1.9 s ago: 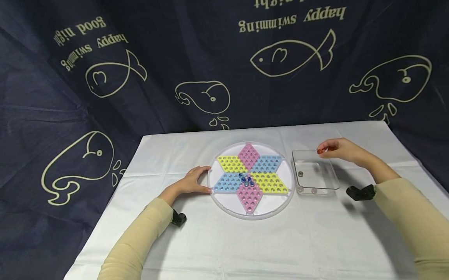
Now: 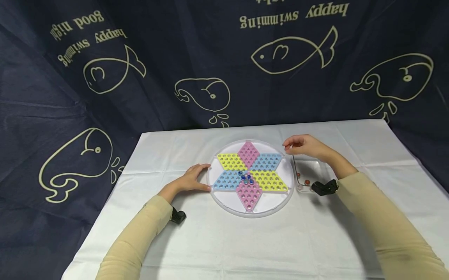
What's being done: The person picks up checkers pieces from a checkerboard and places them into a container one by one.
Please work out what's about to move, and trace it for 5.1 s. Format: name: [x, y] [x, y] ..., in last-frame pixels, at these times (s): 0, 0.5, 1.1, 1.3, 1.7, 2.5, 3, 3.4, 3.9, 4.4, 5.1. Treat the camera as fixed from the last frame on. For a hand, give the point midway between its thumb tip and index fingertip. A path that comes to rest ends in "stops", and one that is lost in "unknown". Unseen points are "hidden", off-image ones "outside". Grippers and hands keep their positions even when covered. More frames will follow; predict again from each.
blue glass marble: [252, 181] [252, 181] [252, 181] [252, 181] [252, 181] [252, 182] [254, 176] [257, 167] [266, 158] [279, 150] [298, 146]
right hand: [290, 149] [267, 161] [256, 172] [255, 176] [256, 181] [257, 185] [258, 179] [262, 171] [270, 161] [282, 154] [300, 149]

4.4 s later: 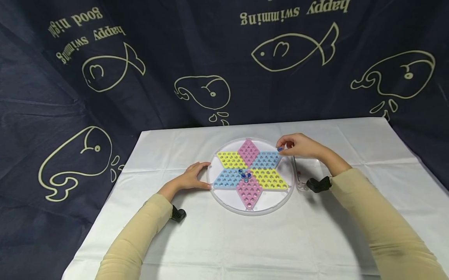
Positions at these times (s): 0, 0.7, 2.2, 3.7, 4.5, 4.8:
blue glass marble: [280, 149] [299, 144] [299, 168] hidden hidden hidden
right hand: [283, 152] [301, 147] [318, 148] [265, 159] [254, 172] [254, 176]

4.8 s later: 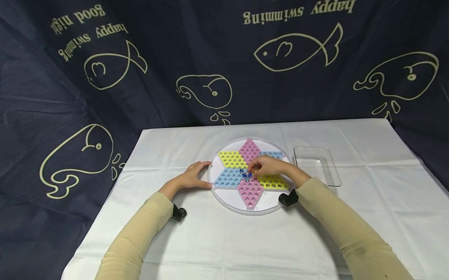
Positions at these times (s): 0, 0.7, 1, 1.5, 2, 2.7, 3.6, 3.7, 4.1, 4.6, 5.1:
blue glass marble: [250, 175] [250, 175] [249, 175] [250, 175] [251, 172] [256, 164] [282, 148] [285, 147] [295, 145] [307, 145] [314, 148]
right hand: [255, 176] [254, 175] [254, 176] [254, 177] [255, 175] [260, 166] [286, 151] [289, 150] [298, 148] [310, 147] [317, 149]

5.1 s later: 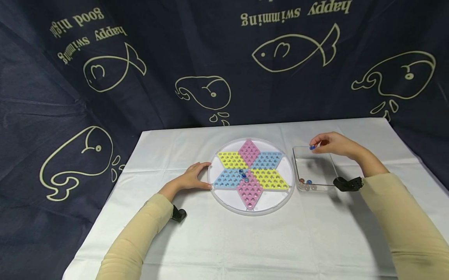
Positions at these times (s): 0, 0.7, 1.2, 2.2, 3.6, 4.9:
blue glass marble: [312, 148] [303, 175] stops
right hand: [315, 149] [315, 148] [299, 147] [259, 164] [251, 182] [253, 177]

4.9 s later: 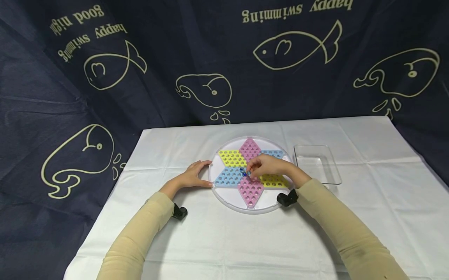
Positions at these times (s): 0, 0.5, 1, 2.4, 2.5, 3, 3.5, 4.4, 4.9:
teal glass marble: [248, 174] [253, 164] [272, 151] [317, 143] [318, 144] [322, 146] [300, 172] stops
right hand: [254, 176] [258, 166] [277, 154] [322, 145] [324, 145] [327, 148] [327, 147] [290, 145] [272, 153]

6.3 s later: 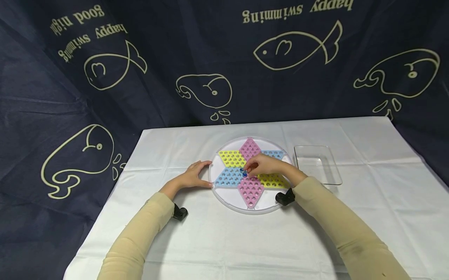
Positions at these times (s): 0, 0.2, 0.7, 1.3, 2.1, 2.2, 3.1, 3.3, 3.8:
blue glass marble: [245, 174] [245, 174] [245, 175] [251, 168] [286, 150] [291, 149] [318, 146] [320, 147] [306, 171]
right hand: [250, 174] [249, 175] [249, 177] [256, 170] [290, 152] [295, 150] [322, 147] stops

